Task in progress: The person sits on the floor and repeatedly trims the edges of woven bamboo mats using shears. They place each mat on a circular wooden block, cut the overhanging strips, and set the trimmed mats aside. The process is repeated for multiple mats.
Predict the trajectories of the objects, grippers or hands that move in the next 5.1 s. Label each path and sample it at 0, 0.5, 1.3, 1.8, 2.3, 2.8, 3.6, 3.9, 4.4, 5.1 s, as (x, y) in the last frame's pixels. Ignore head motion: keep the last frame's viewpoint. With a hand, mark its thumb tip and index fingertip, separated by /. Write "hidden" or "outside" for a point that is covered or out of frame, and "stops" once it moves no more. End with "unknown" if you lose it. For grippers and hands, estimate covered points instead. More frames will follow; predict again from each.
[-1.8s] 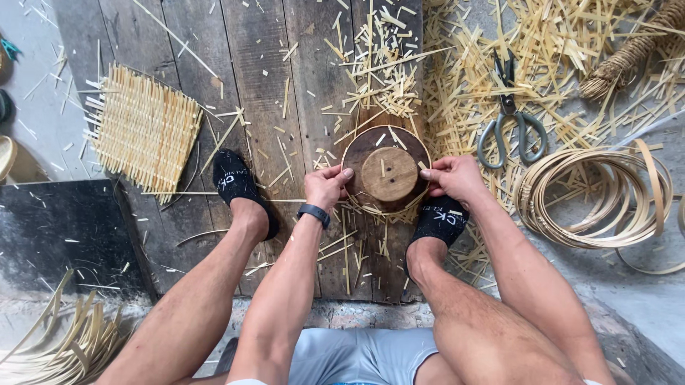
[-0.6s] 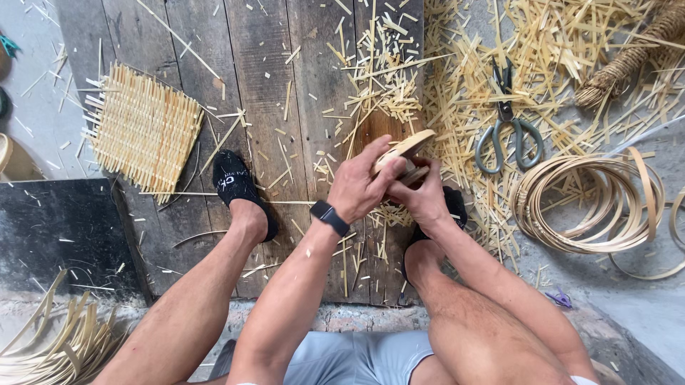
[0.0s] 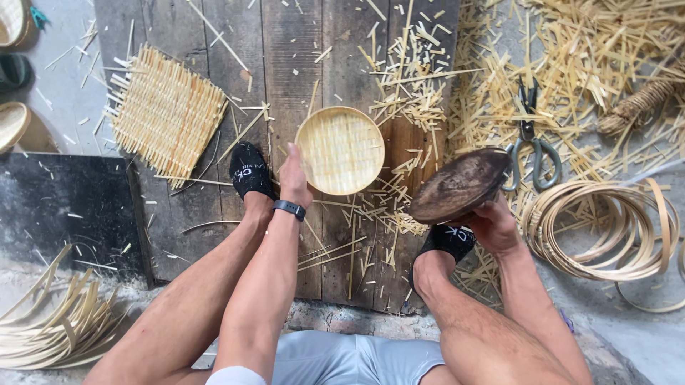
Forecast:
round wooden mold with knob: (460, 187) (468, 189) (374, 152) (374, 152) (374, 152) (374, 152) hidden hidden hidden hidden
round woven bamboo tray: (339, 151) (328, 39) hidden hidden hidden hidden hidden hidden hidden hidden
woven bamboo mat: (166, 114) (166, 114) (166, 114) (157, 105) (155, 102) (104, 79) (369, 165) (367, 167) (361, 171) (361, 171)
thin bamboo hoop: hidden hidden hidden hidden hidden hidden hidden hidden outside (496, 239)
left hand: (289, 141)/(310, 140) (291, 72)/(300, 77) (237, 113)/(223, 102) (175, 123)/(177, 113) (194, 149)/(172, 138) (109, 117)/(109, 111) (329, 163)/(319, 152) (327, 168)/(314, 154) (276, 161)/(251, 148) (480, 314)/(491, 301)
right hand: (478, 205)/(462, 181) (484, 207)/(470, 186) (412, 179)/(406, 176) (419, 192)/(414, 191) (427, 194)/(421, 191) (427, 193)/(419, 191) (415, 172)/(418, 165) (412, 176)/(418, 166) (645, 271)/(660, 272) (577, 319)/(591, 268)

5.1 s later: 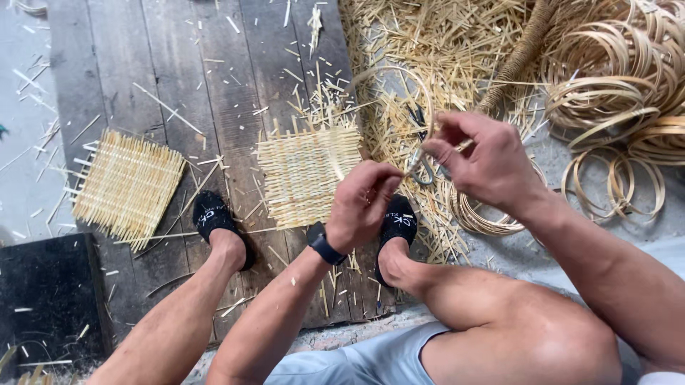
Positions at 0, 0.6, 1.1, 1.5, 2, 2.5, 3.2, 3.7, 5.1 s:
woven bamboo mat: (310, 174) (310, 174) (310, 174) (310, 174) (310, 174) (310, 174) (310, 174) (310, 174) (308, 155)
thin bamboo hoop: (383, 123) (369, 212) (315, 116) (329, 179) (318, 170) (315, 174) (313, 175) (316, 173) (308, 158)
left hand: (395, 178)/(398, 169) (321, 112)/(334, 171) (239, 126)/(267, 129) (284, 135)/(278, 159) (278, 158)/(276, 159) (279, 174)/(273, 171) (277, 176)/(273, 174) (280, 173)/(277, 171) (299, 127)/(300, 133)
right hand: (431, 144)/(433, 124) (338, 173)/(336, 164) (391, 78)/(367, 98) (365, 126)/(382, 146) (354, 151)/(356, 147) (348, 160)/(348, 153) (345, 164)/(347, 157) (346, 162)/(348, 154) (297, 130)/(299, 122)

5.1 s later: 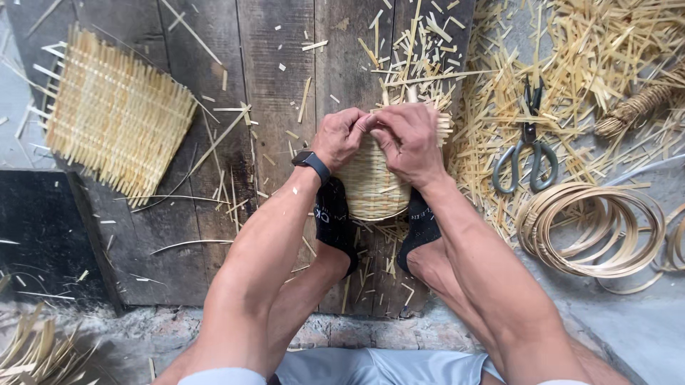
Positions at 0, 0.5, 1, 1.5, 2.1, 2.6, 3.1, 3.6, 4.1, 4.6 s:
round wooden mold with knob: hidden hidden (423, 170) (398, 160) (410, 162) (421, 166) (424, 176) (419, 183) (411, 185) (401, 176)
woven bamboo mat: (378, 166) (378, 168) (429, 158) (402, 151) (412, 154) (420, 160) (421, 168) (416, 177) (410, 178) (400, 170)
thin bamboo hoop: (377, 171) (378, 169) (426, 166) hidden hidden hidden hidden hidden hidden hidden
large metal shears: (528, 138) (528, 138) (528, 138) (543, 147) (512, 211) (482, 188) (484, 173) (471, 164) stops
left hand: (373, 116)/(370, 119) (375, 107)/(363, 118) (408, 185)/(387, 176) (410, 183)/(381, 146) (435, 188)/(414, 135) (438, 191)/(417, 142) (429, 206)/(438, 153) (410, 215)/(447, 168) (421, 209)/(440, 160) (411, 206)/(416, 155)
right hand: (373, 131)/(379, 117) (377, 107)/(374, 123) (647, 203)/(642, 200) (519, 176)/(564, 155) (493, 223)/(511, 217) (480, 194)/(497, 196) (487, 182)/(518, 173) (490, 165)/(508, 167) (489, 170)/(506, 170) (497, 167)/(504, 172)

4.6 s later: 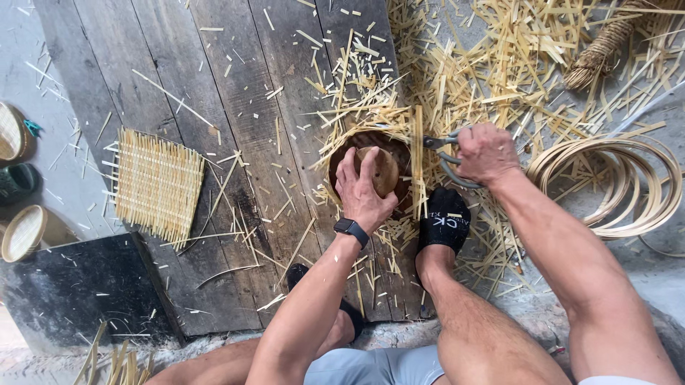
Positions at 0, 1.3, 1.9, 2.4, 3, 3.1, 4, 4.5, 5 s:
round wooden mold with knob: (370, 170) (364, 169) (362, 169) (361, 170) (362, 176) (366, 174) (363, 176) (363, 176) (386, 186)
woven bamboo mat: (370, 166) (363, 167) (362, 167) (361, 169) (362, 176) (366, 174) (364, 175) (364, 175) (387, 185)
thin bamboo hoop: hidden hidden hidden hidden hidden hidden (364, 175) (364, 175) (387, 185)
large metal shears: (435, 144) (415, 138) (422, 141) (426, 142) (466, 110) (486, 102) (528, 69) (493, 98) (493, 98)
left hand: (390, 196)/(375, 148) (385, 191)/(365, 140) (387, 199)/(360, 143) (373, 206)/(378, 156) (371, 217)/(385, 159) (374, 173)/(353, 130) (426, 174)/(425, 171) (351, 120)/(344, 135) (396, 133)/(386, 132)
right hand: (463, 141)/(469, 143) (440, 137)/(450, 136) (453, 137)/(466, 140) (446, 141)/(462, 138) (476, 128)/(496, 122) (478, 129)/(512, 105) (522, 91)/(538, 95) (409, 159)/(413, 152) (411, 163)/(417, 161)

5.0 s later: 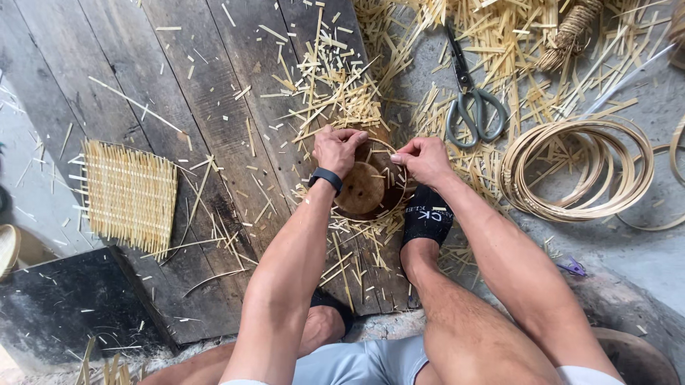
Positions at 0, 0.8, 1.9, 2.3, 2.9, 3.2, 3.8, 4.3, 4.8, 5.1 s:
round wooden mold with knob: (365, 181) (360, 181) (356, 176) (357, 164) (404, 159) (430, 157) (348, 157) (332, 161) stops
woven bamboo mat: (366, 180) (361, 180) (346, 176) (347, 161) (253, 148) (222, 87) hidden hidden hidden hidden
thin bamboo hoop: (366, 180) (361, 180) (348, 176) (349, 161) (253, 148) (222, 87) hidden hidden hidden hidden
woven bamboo mat: (128, 198) (128, 198) (128, 198) (128, 198) (128, 198) (128, 198) (128, 198) (114, 182) (113, 183) (120, 169)
left hand: (371, 127)/(361, 126) (329, 169)/(322, 167) (325, 184)/(327, 158) (320, 175)/(323, 158) (243, 178)/(255, 178) (223, 123)/(233, 122) (309, 145)/(306, 138) (167, 196)/(136, 189) (161, 212)/(153, 211) (149, 201)/(150, 193)
right hand: (389, 156)/(395, 154) (394, 162)/(399, 162) (351, 192)/(376, 141) (346, 183)/(376, 144) (418, 160)/(408, 145) (444, 159)/(444, 132) (381, 143)/(362, 146) (401, 167)/(396, 165) (397, 172)/(393, 170) (394, 173)/(391, 170)

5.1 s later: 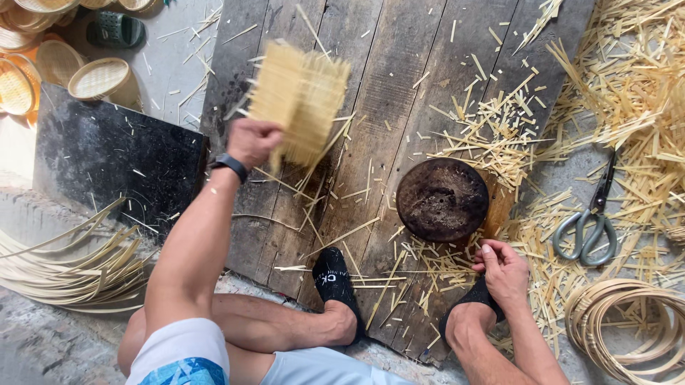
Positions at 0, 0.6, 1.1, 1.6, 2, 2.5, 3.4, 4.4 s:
woven bamboo mat: (280, 96) (316, 108) (322, 135) (316, 142) (381, 121) (445, 204) (441, 211) (431, 216)
woven bamboo mat: hidden (317, 115) (322, 146) (315, 169) stops
left hand: (279, 134)/(283, 129) (307, 147)/(309, 142) (320, 177)/(318, 174) (276, 154)/(278, 153) (327, 131)/(326, 128) (400, 187)/(392, 177) (410, 249)/(447, 220) outside
right hand: (485, 246)/(481, 242) (480, 248)/(478, 243) (478, 251)/(476, 245) (478, 253)/(476, 248) (523, 242)/(514, 230) (484, 227)/(486, 219) (476, 238)/(484, 232) outside

